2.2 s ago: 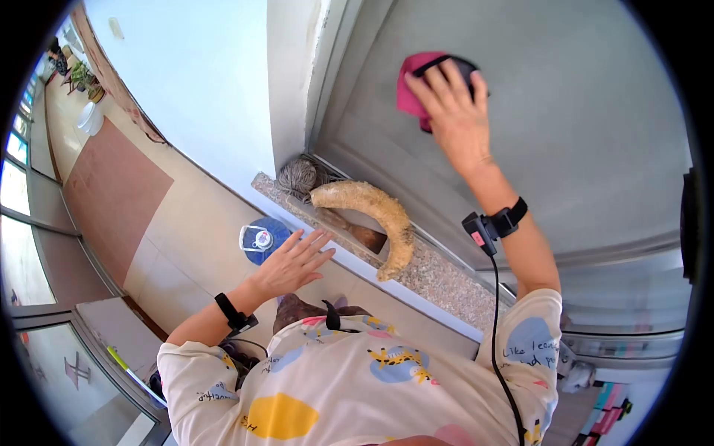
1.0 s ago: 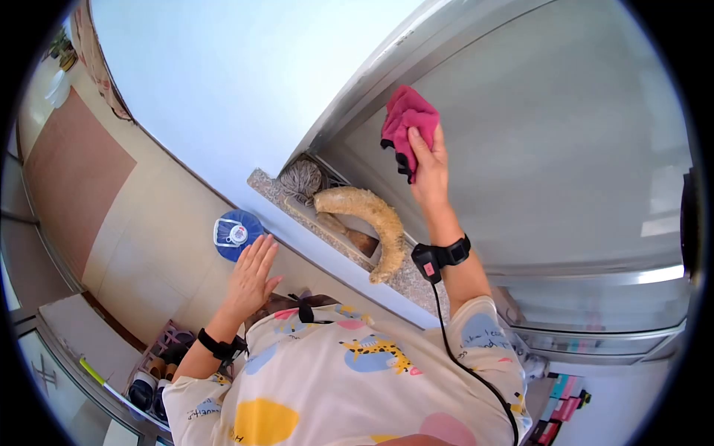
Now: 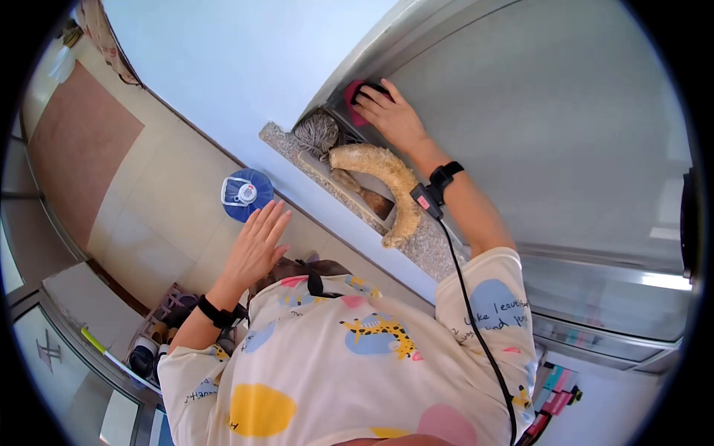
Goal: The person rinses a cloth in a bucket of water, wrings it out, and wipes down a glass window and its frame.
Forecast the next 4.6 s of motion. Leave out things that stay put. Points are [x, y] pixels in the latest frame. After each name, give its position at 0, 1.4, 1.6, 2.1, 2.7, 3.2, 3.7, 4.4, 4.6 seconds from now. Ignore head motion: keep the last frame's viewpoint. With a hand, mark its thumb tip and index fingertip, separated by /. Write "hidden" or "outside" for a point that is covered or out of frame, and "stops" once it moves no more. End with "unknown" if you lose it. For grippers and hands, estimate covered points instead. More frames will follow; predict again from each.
pink cloth with black trim: [365, 100] [446, 175] [471, 212] [428, 140] [580, 242] [465, 235] [592, 267] [467, 266] [459, 248]
left hand: [291, 244]/[293, 209] [390, 174]/[411, 155] [387, 168]/[400, 156] [386, 185]/[398, 173] [416, 233]/[427, 224] [363, 257]/[371, 246] [425, 267]/[441, 258] [417, 280]/[430, 267] [419, 285]/[432, 271]
right hand: [381, 111]/[362, 98] [452, 198]/[443, 183] [474, 226]/[469, 211] [430, 163]/[425, 144] [590, 238]/[609, 242] [460, 248]/[463, 237] [582, 259]/[600, 266] [465, 268]/[477, 265] [457, 240]/[466, 248]

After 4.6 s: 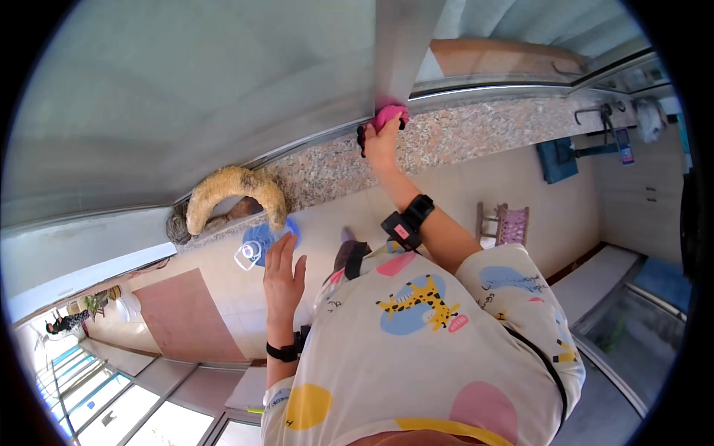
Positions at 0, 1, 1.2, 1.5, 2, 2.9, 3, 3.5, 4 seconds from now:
pink cloth with black trim: [384, 124] [353, 125] [428, 117] [439, 100] [455, 14] outside hidden hidden hidden
left hand: [303, 256]/[294, 236] [292, 248]/[285, 226] [316, 223]/[313, 197] [393, 184]/[397, 153] [372, 208]/[366, 181] [434, 12]/outside unknown
right hand: [366, 122]/[396, 111] [365, 123]/[361, 113] [451, 116]/[452, 98] [427, 98]/[438, 87] [431, 51]/[442, 23] outside unknown

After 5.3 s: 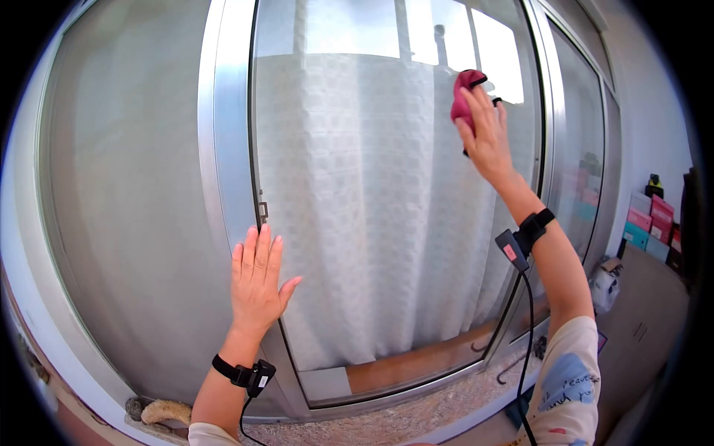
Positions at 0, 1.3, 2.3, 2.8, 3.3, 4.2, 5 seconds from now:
pink cloth with black trim: [471, 100] outside [467, 13] [519, 37] [462, 55] [440, 3] hidden
left hand: [294, 274]/[273, 237] [246, 125]/[233, 81] [229, 128]/[224, 88] [231, 128]/[224, 86] [233, 127]/[228, 85] [236, 125]/[229, 84] [235, 128]/[223, 88]
right hand: [472, 107]/[482, 81] outside [477, 6]/outside [510, 56]/[513, 37] [466, 55]/[466, 29] [422, 5]/outside outside

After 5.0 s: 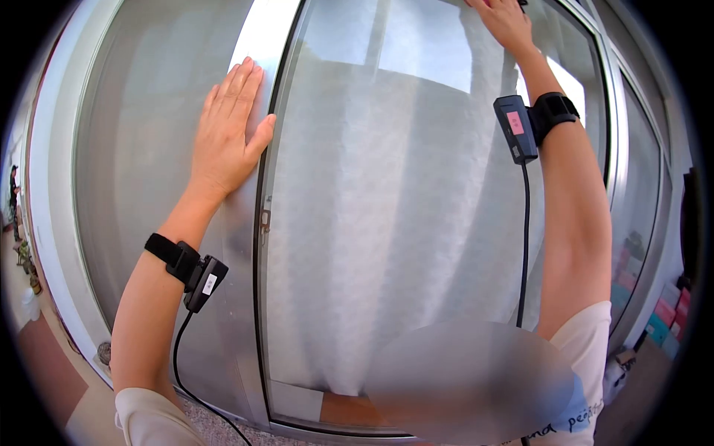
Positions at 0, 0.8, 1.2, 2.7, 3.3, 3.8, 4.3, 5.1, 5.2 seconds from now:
pink cloth with black trim: hidden [323, 82] [319, 385] [530, 290] [526, 325] [522, 348] [570, 232] [558, 192] [573, 128]
left hand: [268, 111]/[264, 64] [264, 117]/[268, 84] [203, 246]/[204, 212] [339, 416]/[338, 386] [385, 424]/[399, 393] [374, 434]/[381, 404] [398, 438]/[405, 407] outside/[345, 424] outside/[354, 421]
right hand: outside [318, 112]/[316, 73] [354, 389]/[326, 389] [501, 340]/[513, 316] [577, 88]/[580, 74] [485, 377]/[506, 362] [554, 224]/[567, 199] [553, 185]/[563, 159] [566, 117]/[572, 97]

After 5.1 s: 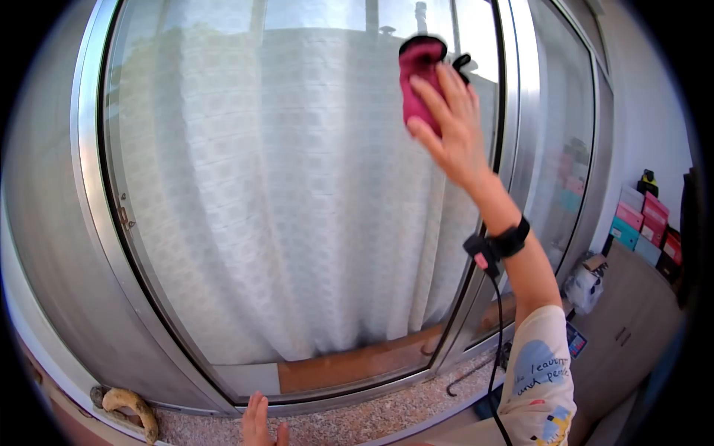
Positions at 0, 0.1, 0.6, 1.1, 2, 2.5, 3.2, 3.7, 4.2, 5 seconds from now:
pink cloth with black trim: [427, 85] [438, 11] [329, 353] [319, 342] [300, 321] [141, 145] [172, 280] [323, 151] [314, 67] outside
left hand: [285, 427]/[265, 401] [292, 423]/[271, 397] [293, 429]/[277, 404] [315, 429]/[306, 403] [348, 367]/[326, 330] [166, 106]/[147, 69] [192, 248]/[167, 206] [366, 247]/[387, 198] [338, 56]/[349, 14] outside
right hand: [416, 78]/[423, 44] outside [362, 355]/[337, 356] [423, 187]/[431, 159] [341, 370]/[328, 353] [420, 395]/[417, 390] [379, 412]/[376, 409] [393, 406]/[388, 407] [403, 416]/[400, 414] [427, 404]/[424, 404]

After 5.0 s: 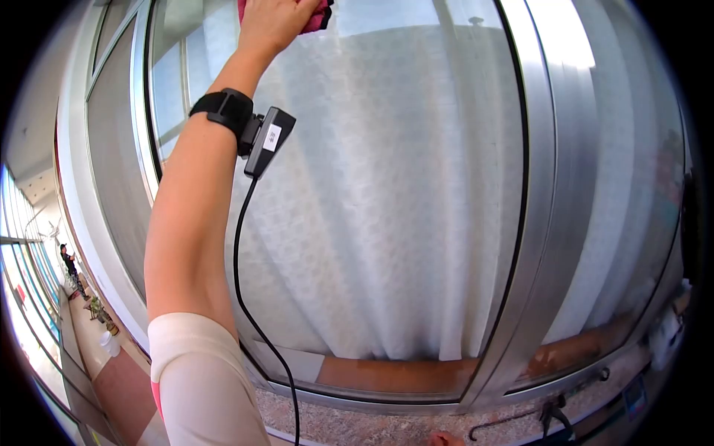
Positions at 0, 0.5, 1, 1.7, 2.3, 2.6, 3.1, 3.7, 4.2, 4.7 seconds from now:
pink cloth with black trim: [292, 11] [476, 251] [454, 355] [438, 402] [423, 360] [412, 331] [390, 394] [398, 353] [409, 260] [333, 230]
left hand: outside [472, 265]/[509, 234] unknown

